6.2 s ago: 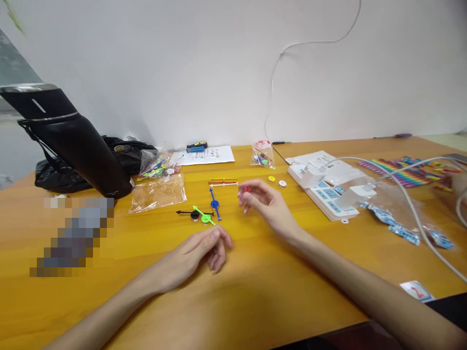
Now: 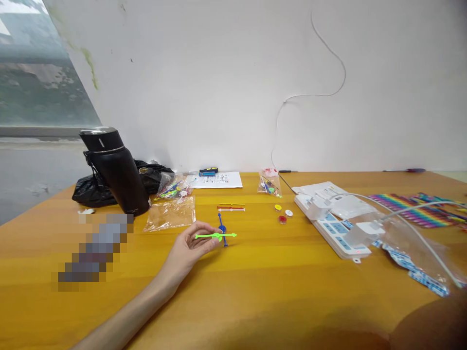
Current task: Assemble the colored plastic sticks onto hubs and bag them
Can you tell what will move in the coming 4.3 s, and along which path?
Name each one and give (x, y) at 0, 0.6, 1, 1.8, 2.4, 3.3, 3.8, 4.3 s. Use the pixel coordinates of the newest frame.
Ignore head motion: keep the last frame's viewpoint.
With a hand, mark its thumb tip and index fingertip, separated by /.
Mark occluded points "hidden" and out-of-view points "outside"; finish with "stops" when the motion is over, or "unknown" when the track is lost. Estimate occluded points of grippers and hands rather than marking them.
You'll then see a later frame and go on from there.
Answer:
green plastic arrow stick: (216, 235) (212, 235) (219, 241) (221, 244) (225, 245) (231, 244) stops
green plastic hub disc: (218, 237) (217, 238) (217, 243) (220, 249) (222, 255) (227, 257) (229, 258) (231, 259)
left hand: (220, 238)/(213, 233) (217, 237)/(218, 235) (221, 246)/(218, 238) (220, 245)/(221, 245) (223, 250)/(224, 252) (228, 255)/(227, 257) (230, 257)/(228, 259) (231, 259)/(231, 261)

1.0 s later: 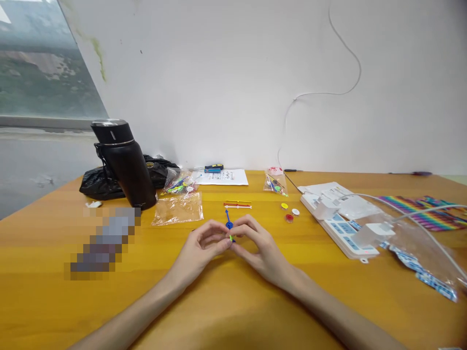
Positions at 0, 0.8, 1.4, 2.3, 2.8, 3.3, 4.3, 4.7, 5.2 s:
green plastic arrow stick: (231, 237) (231, 240) (235, 242) (242, 241) (243, 242) (243, 243) (240, 210) (236, 203) (237, 205)
green plastic hub disc: (231, 239) (231, 244) (234, 251) (240, 254) (242, 255) (243, 256) (229, 246) (237, 251) (235, 246)
left hand: (231, 242)/(228, 235) (230, 241)/(230, 242) (234, 246)/(234, 249) (239, 252)/(237, 254) (241, 253)/(238, 255) (242, 255)/(242, 258) (236, 249)/(233, 252) (241, 257)/(240, 249) (238, 253)/(237, 245)
right hand: (232, 245)/(227, 238) (233, 246)/(230, 247) (234, 243)/(234, 251) (240, 237)/(235, 249) (241, 237)/(236, 251) (243, 236)/(235, 245) (249, 215)/(247, 212) (246, 204)/(242, 203) (247, 210)/(242, 210)

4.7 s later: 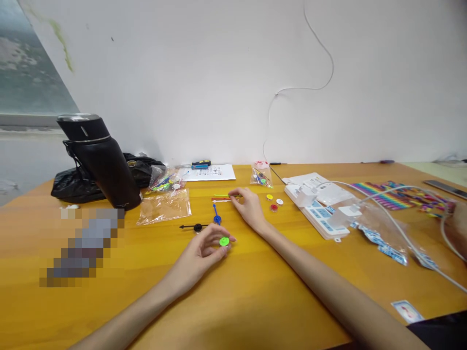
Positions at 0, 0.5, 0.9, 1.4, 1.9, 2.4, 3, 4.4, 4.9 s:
green plastic hub disc: (224, 241) (222, 237) (225, 234) (267, 197) (266, 199) stops
black plastic arrow stick: (195, 227) (195, 227) (195, 227) (195, 227) (197, 224) (216, 226) (210, 225) (216, 226) (215, 233)
black plastic hub disc: (198, 227) (198, 227) (198, 227) (198, 227) (197, 226) (215, 229) (212, 226) (216, 229) (214, 234)
left hand: (229, 246)/(228, 239) (225, 243)/(225, 236) (222, 237)/(220, 225) (219, 241)/(225, 240) (199, 228)/(202, 223) (216, 235)/(218, 225) (213, 231)/(210, 222) (218, 233)/(220, 233) (222, 241)/(222, 246)
right hand: (234, 197)/(230, 196) (235, 203)/(230, 203) (225, 244)/(220, 232) (267, 199)/(267, 197) (250, 211)/(250, 214) (223, 236)/(221, 224) (221, 224)/(216, 222) (217, 231)/(212, 229) (218, 240)/(216, 241)

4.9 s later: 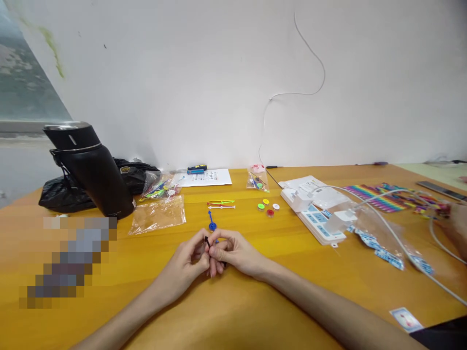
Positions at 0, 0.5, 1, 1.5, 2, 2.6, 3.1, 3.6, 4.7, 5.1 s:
black plastic arrow stick: (208, 243) (211, 249) (215, 258) (211, 236) (204, 233) (224, 203) (222, 205) stops
black plastic hub disc: (207, 243) (208, 250) (201, 250) (203, 249) (188, 239) hidden hidden (200, 246) (218, 230) (246, 201)
left hand: (216, 251)/(217, 255) (214, 255)/(217, 261) (207, 254)/(211, 256) (205, 246)/(214, 248) (201, 232)/(203, 233) (206, 235)/(211, 239) (212, 244)/(215, 246) (209, 247)/(214, 240) (202, 229)/(207, 234) (202, 232)/(208, 237)
right hand: (212, 250)/(210, 251) (213, 256)/(214, 255) (217, 258)/(215, 261) (217, 235)/(217, 234) (216, 232)/(216, 236) (238, 203)/(238, 211) (234, 205)/(231, 208) (235, 207)/(233, 201) (218, 234)/(219, 225) (244, 202)/(246, 199)

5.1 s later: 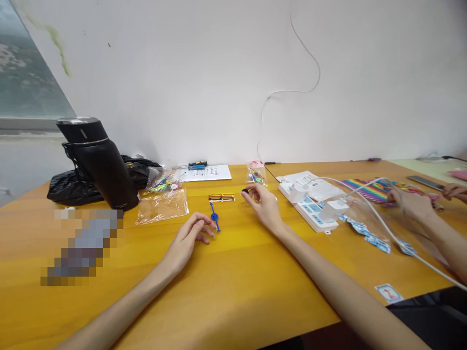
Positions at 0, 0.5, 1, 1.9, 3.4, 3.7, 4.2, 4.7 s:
black plastic hub disc: (245, 192) (256, 193) stops
blue plastic arrow stick: (215, 216) (215, 216) (215, 216) (211, 218) (217, 235) (218, 239) (216, 252) (221, 216)
blue plastic hub disc: (215, 217) (215, 217) (215, 217) (210, 221) (215, 232) (214, 233) (203, 226) (204, 233)
left hand: (205, 220)/(210, 225) (209, 223)/(213, 229) (203, 231)/(207, 222) (211, 223)/(213, 226) (217, 231)/(216, 238) (216, 234)/(217, 243) (201, 220)/(207, 231) (210, 223)/(212, 227)
right hand: (244, 193)/(246, 191) (255, 193)/(253, 193) (220, 228)/(213, 229) (213, 244)/(211, 241) (218, 235)/(213, 234) (218, 237)/(216, 236) (212, 258)/(214, 258) (220, 216)/(221, 218)

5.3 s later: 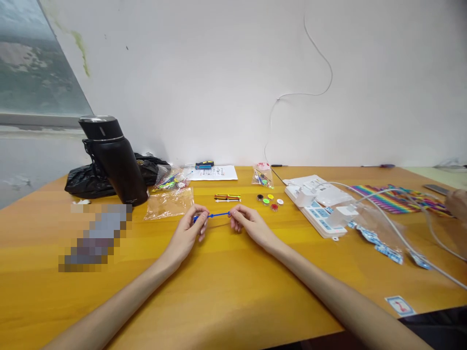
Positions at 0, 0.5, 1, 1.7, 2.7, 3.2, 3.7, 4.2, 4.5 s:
blue plastic arrow stick: (217, 215) (232, 192) (228, 199) stops
blue plastic hub disc: (196, 219) (203, 226) (207, 237) (209, 225) (253, 191) (274, 186) (276, 191) (276, 197) hidden
left hand: (210, 212)/(208, 215) (208, 212)/(210, 219) (221, 234)/(224, 237) (214, 227)/(215, 220) (222, 232)/(227, 226) (222, 233)/(228, 230) stops
right hand: (231, 210)/(231, 219) (247, 194)/(246, 202) (241, 199)/(241, 205) (222, 232)/(216, 216) (252, 196)/(253, 189) (267, 184)/(275, 190) (277, 195)/(276, 191) stops

